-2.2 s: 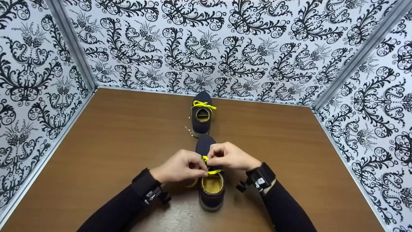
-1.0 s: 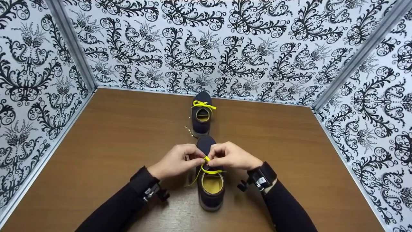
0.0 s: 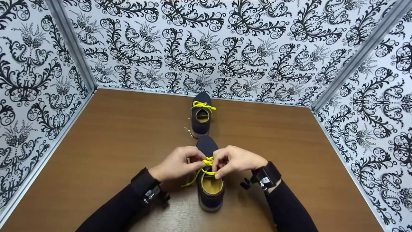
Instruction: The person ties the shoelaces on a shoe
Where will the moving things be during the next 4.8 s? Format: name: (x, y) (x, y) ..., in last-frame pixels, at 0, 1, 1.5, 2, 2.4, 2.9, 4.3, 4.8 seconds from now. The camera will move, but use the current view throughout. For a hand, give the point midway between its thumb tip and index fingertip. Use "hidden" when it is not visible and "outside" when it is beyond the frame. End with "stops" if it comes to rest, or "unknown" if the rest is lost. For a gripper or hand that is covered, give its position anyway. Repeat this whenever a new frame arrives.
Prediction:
right hand: (216, 177) (225, 170) (228, 171) (232, 171) (232, 171) (221, 172) (220, 169) (218, 166)

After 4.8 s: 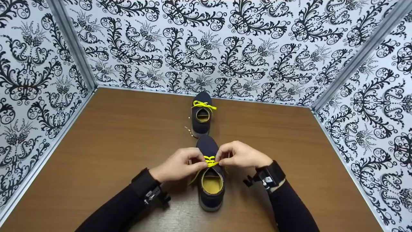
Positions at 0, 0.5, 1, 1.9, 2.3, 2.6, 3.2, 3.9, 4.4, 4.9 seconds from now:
right hand: (219, 166) (219, 165) (217, 163) (215, 161) (214, 159) (214, 158) (212, 160) (213, 164) stops

